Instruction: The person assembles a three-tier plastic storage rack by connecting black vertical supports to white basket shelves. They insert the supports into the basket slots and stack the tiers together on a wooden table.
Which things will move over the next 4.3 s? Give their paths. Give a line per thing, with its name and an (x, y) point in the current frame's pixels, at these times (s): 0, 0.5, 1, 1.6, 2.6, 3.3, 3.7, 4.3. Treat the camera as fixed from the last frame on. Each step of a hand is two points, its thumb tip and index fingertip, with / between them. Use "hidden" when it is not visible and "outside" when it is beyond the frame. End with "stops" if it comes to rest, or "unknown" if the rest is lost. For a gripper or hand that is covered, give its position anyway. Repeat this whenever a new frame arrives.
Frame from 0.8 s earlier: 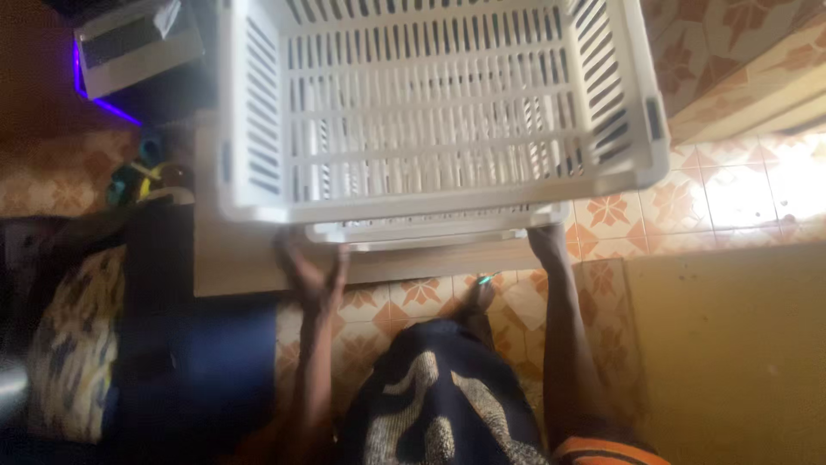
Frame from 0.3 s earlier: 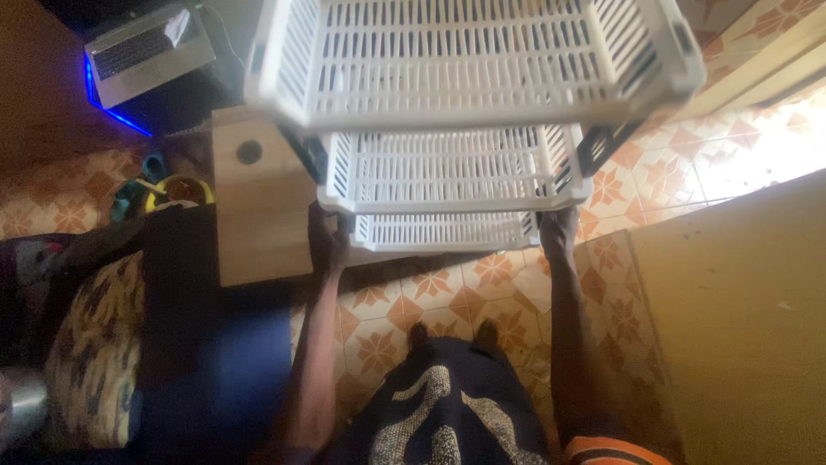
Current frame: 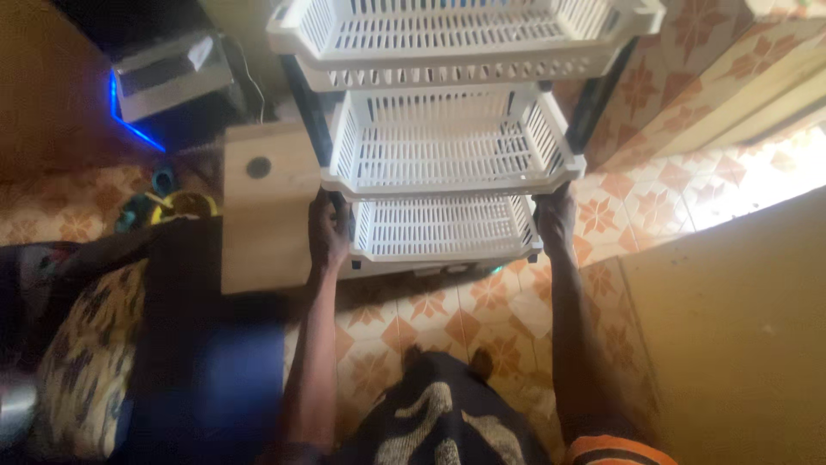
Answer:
white three-tier plastic rack with black supports: (449, 142) (443, 116) (429, 134) (347, 140) (407, 141) (420, 121) (439, 124) (404, 160)
left hand: (341, 197)/(339, 187) (346, 184)/(344, 183) (366, 220)/(351, 201) (417, 227)/(384, 222) (401, 225)/(332, 203) (407, 212)/(377, 203) (427, 241)/(394, 213) (310, 201)/(287, 193)
right hand: (540, 192)/(546, 180) (531, 173)/(533, 165) (527, 145)/(531, 145) (383, 230)/(407, 179) (490, 158)/(493, 153) (417, 195)/(449, 157) (415, 199)/(447, 165) (515, 185)/(518, 129)

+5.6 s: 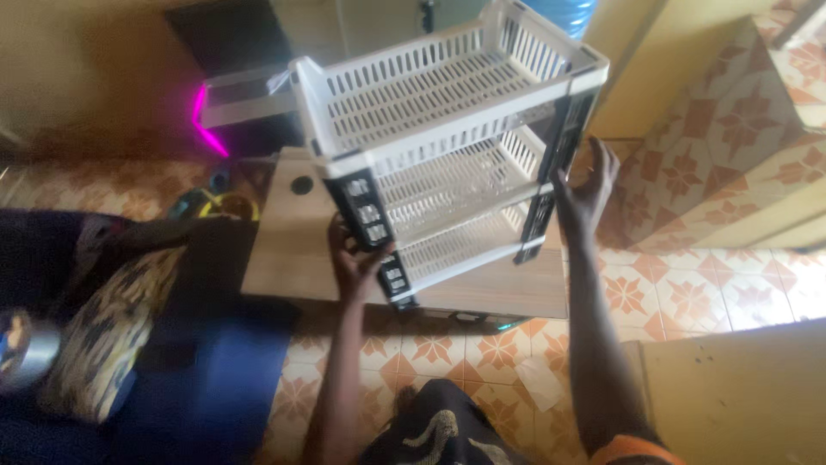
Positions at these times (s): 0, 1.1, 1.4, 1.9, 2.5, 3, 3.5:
white three-tier plastic rack with black supports: (445, 174) (429, 191) (445, 190) (470, 176) (477, 178) (472, 194) (486, 188)
left hand: (393, 248)/(350, 209) (372, 226)/(354, 205) (390, 238)/(374, 224) (434, 235)/(415, 234) (400, 239)/(387, 228) (417, 243)/(415, 240) (435, 257)/(429, 247)
right hand: (559, 169)/(587, 140) (486, 245)/(501, 183) (519, 223)/(528, 168) (496, 216)/(533, 197) (506, 246)/(524, 225) (583, 244)/(587, 226) (587, 242)/(598, 230)

